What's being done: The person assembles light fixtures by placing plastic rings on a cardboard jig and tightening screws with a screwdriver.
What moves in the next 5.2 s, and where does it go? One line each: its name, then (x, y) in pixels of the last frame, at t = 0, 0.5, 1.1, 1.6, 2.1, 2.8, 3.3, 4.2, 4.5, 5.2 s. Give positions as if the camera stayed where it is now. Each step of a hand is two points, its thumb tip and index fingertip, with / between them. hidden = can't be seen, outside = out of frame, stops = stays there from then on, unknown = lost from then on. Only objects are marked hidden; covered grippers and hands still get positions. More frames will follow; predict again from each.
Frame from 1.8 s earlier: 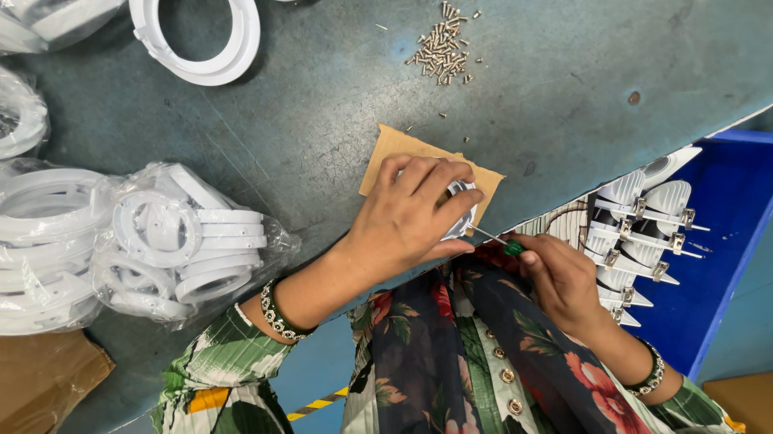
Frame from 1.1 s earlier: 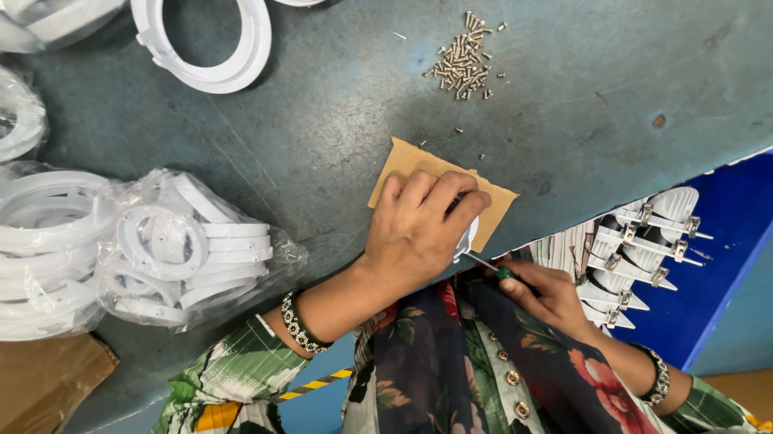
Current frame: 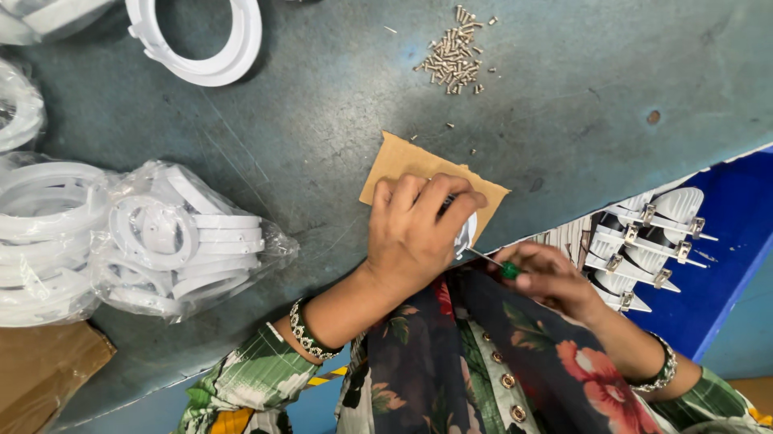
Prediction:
right hand: (515, 276)/(496, 272) (503, 265)/(491, 277) (496, 271)/(507, 252) (506, 266)/(486, 271) (504, 265)/(495, 262) (500, 268)/(508, 252) (512, 247)/(494, 264) (512, 270)/(499, 262) (502, 270)/(510, 249) (509, 271)/(512, 253)

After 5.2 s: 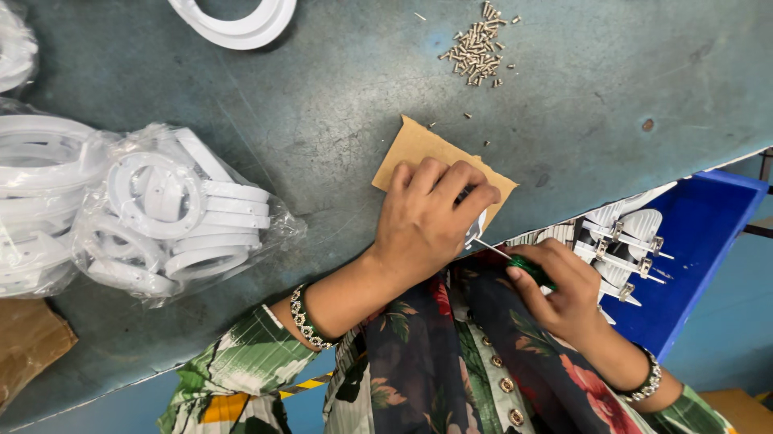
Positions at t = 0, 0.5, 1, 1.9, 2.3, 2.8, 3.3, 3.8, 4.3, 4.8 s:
green-handled screwdriver: (517, 262) (500, 263) (512, 256) (509, 260) (510, 260) (503, 258) (505, 258) (490, 261) (561, 254) (610, 215)
left hand: (475, 201)/(493, 193) (474, 198)/(491, 193) (471, 197)/(491, 190) (475, 195)/(493, 187) (476, 195)/(492, 185) (469, 193)/(487, 186) (471, 192)/(486, 183) (469, 192)/(486, 182) (479, 197)/(482, 177) (462, 253)/(474, 224)
right hand: (512, 268)/(516, 252) (514, 257)/(494, 273) (500, 260)/(510, 242) (502, 267)/(500, 256) (507, 266)/(508, 251) (514, 252)/(495, 263) (506, 261)/(503, 250) (500, 245)/(495, 273) (544, 256)/(544, 267) (591, 206)/(562, 193)

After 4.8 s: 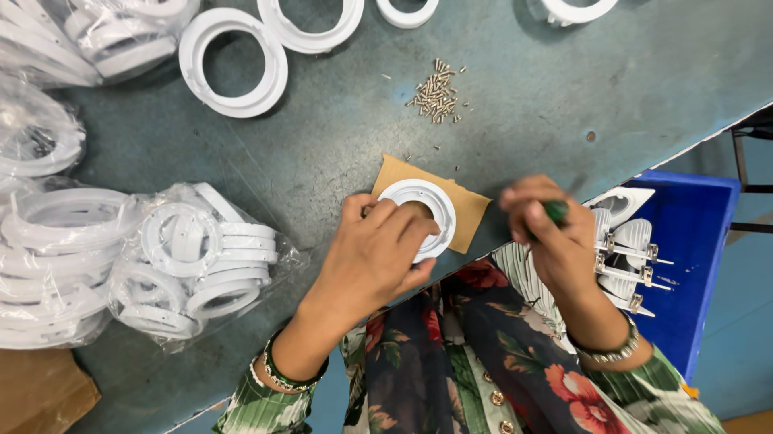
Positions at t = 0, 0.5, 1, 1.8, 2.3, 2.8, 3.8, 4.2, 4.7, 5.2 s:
green-handled screwdriver: (553, 211) (484, 175) (477, 178) (492, 179) (737, 84) outside (508, 200) (549, 237) (501, 206) (556, 189)
assembled white ring fixture: (415, 219) (424, 190) (420, 189) (427, 196) (664, 48) outside stops
large white outer ring: (576, 7) (576, 7) (576, 7) (576, 7) (576, 7) (576, 7) (452, 185) (447, 186) (435, 199) (436, 195)
left hand: (431, 259)/(433, 229) (375, 172)/(384, 160) (375, 174)/(386, 161) (407, 190)/(402, 163) (422, 195)/(406, 148) (421, 191)/(411, 155) (439, 236)/(421, 152) (413, 210)/(413, 162) (412, 182)/(406, 171) (414, 187)/(402, 167)
right hand: (535, 205)/(512, 200) (460, 184)/(443, 190) (450, 183)/(435, 194) (472, 186)/(447, 176) (707, 68)/(693, 69) outside (493, 203)/(465, 208) (508, 227)/(506, 202) (481, 201)/(485, 187) (529, 185)/(527, 182)

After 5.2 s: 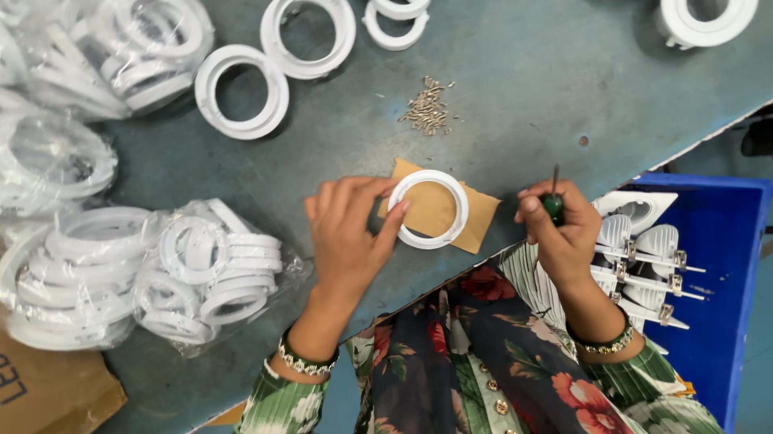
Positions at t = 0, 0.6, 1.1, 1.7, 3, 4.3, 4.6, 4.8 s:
green-handled screwdriver: (553, 203) (550, 205) (542, 205) (542, 204) (540, 206) (518, 239) (515, 237) (515, 231)
left hand: (408, 203)/(395, 185) (423, 413)/outside (443, 418)/outside (492, 399)/(451, 409) (522, 364)/(496, 358) unknown
right hand: (526, 200)/(525, 197) (529, 202)/(526, 198) (522, 203)/(519, 199) (522, 203)/(518, 197) (518, 205)/(515, 200) (497, 213)/(510, 216) (495, 211)/(506, 215) (493, 207)/(504, 210)

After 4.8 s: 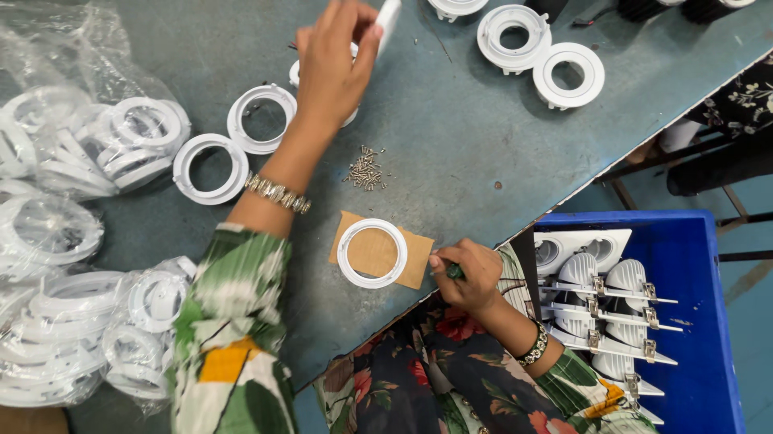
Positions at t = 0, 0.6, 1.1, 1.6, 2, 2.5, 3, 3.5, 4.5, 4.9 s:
green-handled screwdriver: (453, 270) (467, 255) (566, 369) (565, 381) (565, 391) (439, 271) (413, 273) (416, 267) (470, 222) (471, 224)
small white inner ring: (385, 23) (308, 209) (304, 212) (302, 215) (301, 216) (305, 219) (307, 219) (305, 220) stops
left hand: (377, 35)/(370, 29) (321, 227)/(314, 216) (328, 233)/(322, 221) (327, 236)/(319, 224) (326, 238)/(318, 225) (328, 239)/(320, 225) (326, 243)/(320, 228) (325, 244)/(319, 229) (328, 240)/(315, 235) (321, 250)/(313, 236)
right hand: (430, 253)/(440, 254) (449, 245)/(459, 258) (544, 400)/(513, 406) outside (453, 336)/(434, 332) (418, 268)/(413, 249) (404, 278)/(388, 257) (404, 272)/(392, 254) (456, 228)/(448, 224) (457, 230)/(448, 226)

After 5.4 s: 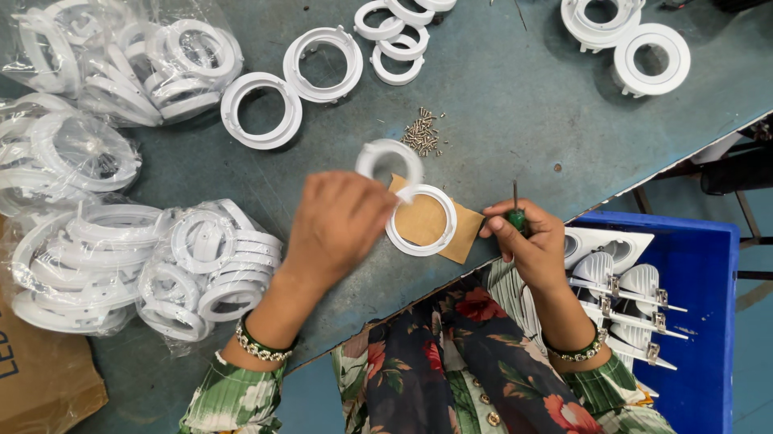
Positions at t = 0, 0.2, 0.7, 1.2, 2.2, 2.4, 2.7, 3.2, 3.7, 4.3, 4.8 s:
green-handled screwdriver: (516, 217) (517, 215) (520, 219) (519, 219) (475, 238) (477, 240) (481, 243) (504, 240) (511, 234) (503, 236) (497, 234)
small white inner ring: (389, 170) (431, 226) (422, 225) (421, 230) (418, 228) (419, 228) (417, 227) (413, 222) stops
left hand: (392, 213)/(390, 203) (421, 256)/(431, 246) (427, 257)/(429, 246) (428, 255)/(435, 245) (423, 255)/(433, 241) (421, 256)/(431, 240) (420, 259)/(424, 236) (415, 250)/(417, 233) (402, 177)/(405, 160) (432, 138)/(436, 123) (449, 139)/(445, 133)
right hand: (496, 219)/(492, 211) (498, 218)/(491, 211) (499, 220)/(493, 213) (498, 221)/(492, 215) (441, 250)/(465, 229) (443, 250)/(467, 229) (446, 250)/(474, 232) (482, 241)/(494, 233) (514, 240)/(501, 225) (501, 244)/(492, 226) (498, 241)/(489, 225)

